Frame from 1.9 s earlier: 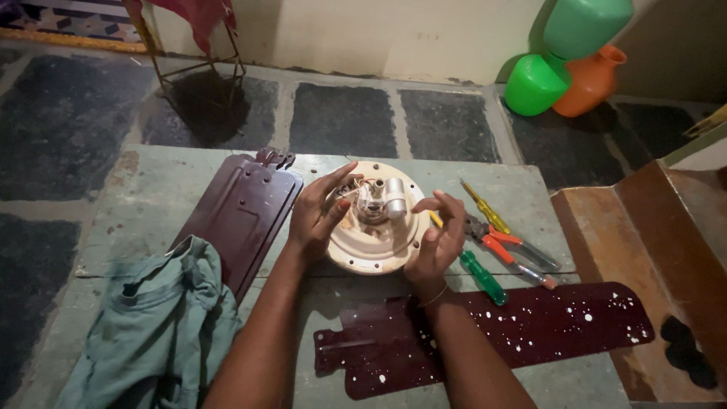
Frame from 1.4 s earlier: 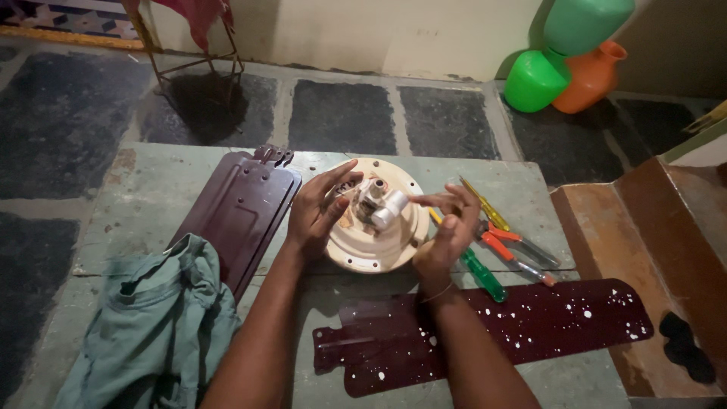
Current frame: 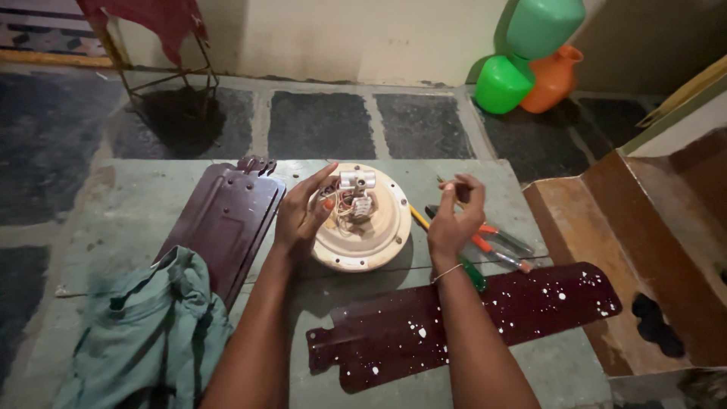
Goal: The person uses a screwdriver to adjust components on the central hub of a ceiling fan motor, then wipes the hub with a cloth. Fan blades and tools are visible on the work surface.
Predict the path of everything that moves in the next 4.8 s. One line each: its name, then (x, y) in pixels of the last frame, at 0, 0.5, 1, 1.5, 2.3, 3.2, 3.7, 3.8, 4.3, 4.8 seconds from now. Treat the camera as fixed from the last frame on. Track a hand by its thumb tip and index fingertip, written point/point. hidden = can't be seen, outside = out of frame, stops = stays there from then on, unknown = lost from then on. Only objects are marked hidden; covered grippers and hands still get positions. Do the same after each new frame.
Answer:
small yellow tester screwdriver: (461, 201) (461, 201) (461, 201) (461, 201) (461, 201) (461, 201) (461, 201) (463, 194) (466, 187) (394, 206)
left hand: (332, 201)/(333, 163) (350, 212)/(335, 167) (323, 191)/(323, 168) (244, 191)/(215, 176) (351, 217)/(347, 169) (354, 217)/(343, 194) (335, 204)/(313, 175) (358, 214)/(342, 182) (355, 219)/(348, 192) (341, 205)/(330, 180)
right hand: (450, 185)/(457, 174) (459, 203)/(467, 196) (447, 197)/(454, 185) (392, 206)/(383, 188) (358, 223)/(370, 189) (380, 208)/(379, 183) (461, 199)/(465, 189) (466, 205)/(465, 206) (466, 194)/(466, 187) (392, 199)/(399, 191)

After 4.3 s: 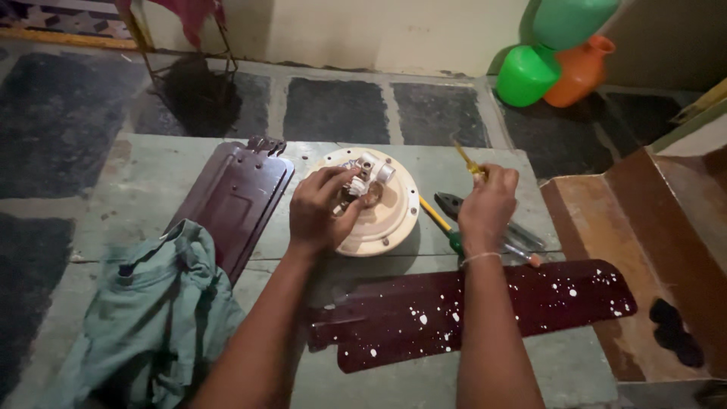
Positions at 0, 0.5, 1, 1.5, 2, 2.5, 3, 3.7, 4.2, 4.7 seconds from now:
cream ceiling fan motor: (365, 201) (355, 189) stops
small yellow tester screwdriver: (475, 170) (399, 180) (394, 185) (394, 188) (392, 188) (392, 189) (394, 193) (385, 195) (394, 192) (387, 192)
left hand: (362, 200)/(356, 172) (348, 186)/(339, 160) stops
right hand: (477, 181)/(477, 175) (399, 181)/(407, 173) (393, 185)/(400, 181) (391, 186)/(398, 183) (390, 185)/(396, 185) (391, 186)/(398, 191) (390, 188)/(398, 191) (384, 199)/(397, 194) (391, 188)/(398, 189) (390, 189)/(397, 190)

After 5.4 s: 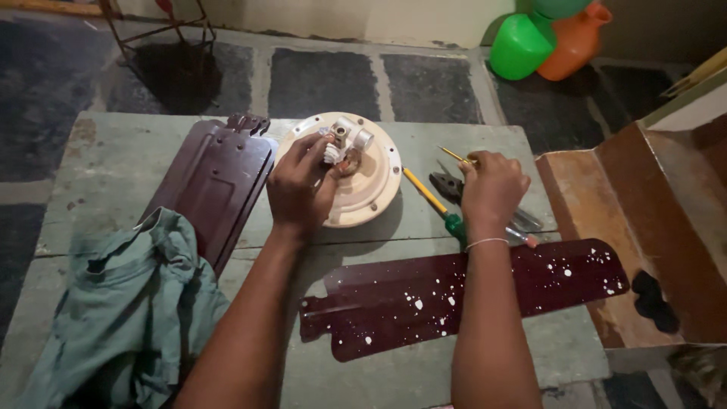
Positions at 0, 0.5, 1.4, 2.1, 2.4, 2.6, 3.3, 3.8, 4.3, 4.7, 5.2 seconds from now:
small yellow tester screwdriver: (469, 162) (454, 176) stops
long green-handled screwdriver: (451, 220) (451, 220) (436, 215) (441, 209) (443, 210) (443, 211) (442, 217) (432, 224) (449, 215) (456, 209) (448, 213)
right hand: (463, 165)/(472, 160) (431, 179)/(441, 174) (402, 186)/(393, 169) (402, 189)/(393, 167) (396, 189)/(391, 172) (394, 187)/(390, 172) (388, 184)/(387, 169) (379, 187)/(380, 173) (391, 187)/(380, 165) (399, 184)/(380, 162) (391, 188)/(385, 168)

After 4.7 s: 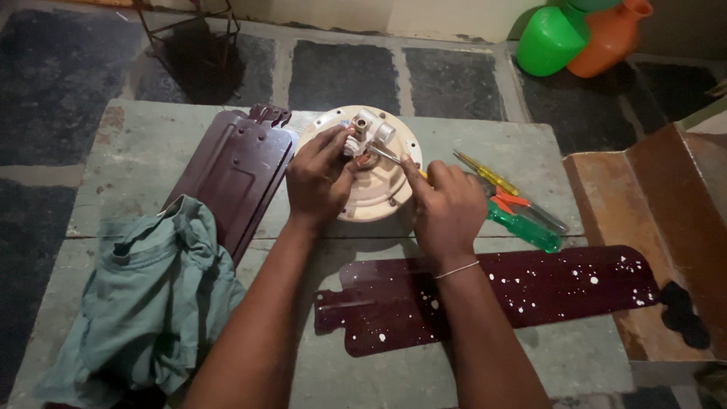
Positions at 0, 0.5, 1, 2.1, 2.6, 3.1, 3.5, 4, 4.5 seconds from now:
long green-handled screwdriver: (482, 206) (475, 211) (470, 213) (465, 220) (464, 218) (473, 210) (472, 212) (468, 220) (476, 217)
right hand: (418, 181)/(400, 157) (410, 184)/(405, 163) (410, 182)/(405, 166) (407, 182)/(408, 167) (404, 183)/(404, 165) (408, 183)/(406, 162) (408, 182)/(404, 163) (404, 182)/(407, 168) (402, 192)/(401, 166)

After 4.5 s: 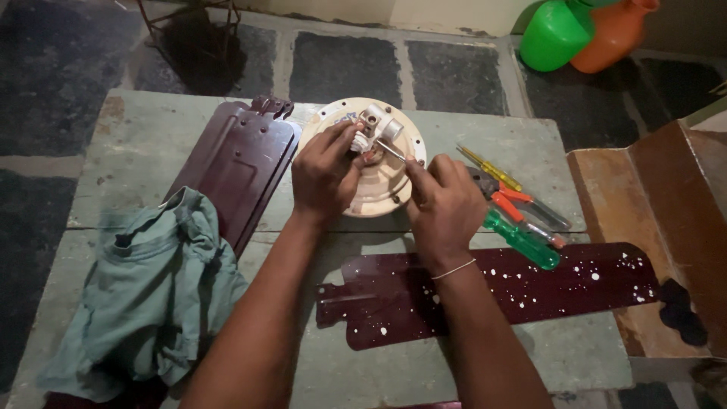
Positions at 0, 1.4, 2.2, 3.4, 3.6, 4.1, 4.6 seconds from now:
long green-handled screwdriver: (482, 214) (482, 216) (471, 228) (464, 230) (468, 232) (465, 231) (478, 219)

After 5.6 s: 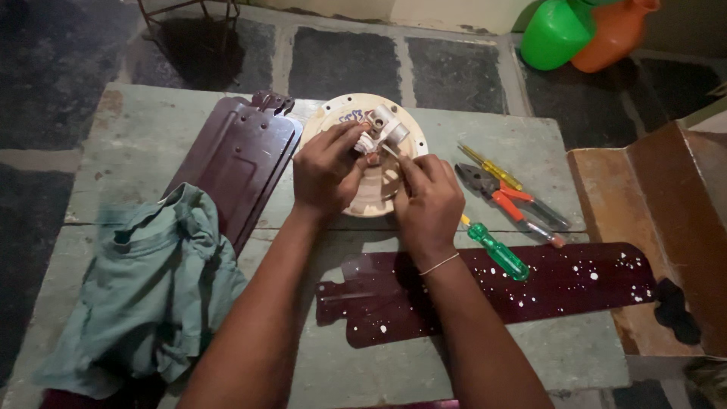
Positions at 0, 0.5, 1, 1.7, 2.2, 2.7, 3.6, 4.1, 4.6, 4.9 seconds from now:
long green-handled screwdriver: (465, 220) (485, 209) (464, 207) (469, 205) (461, 217) (468, 217) (473, 210) (458, 219) (453, 227) (454, 224)
right hand: (401, 181)/(400, 157) (400, 181)/(394, 157) (416, 163)/(417, 143) (408, 181)/(403, 143) (398, 175)/(397, 151) (402, 188)/(395, 149) (402, 183)/(396, 145) (392, 166)/(394, 151) stops

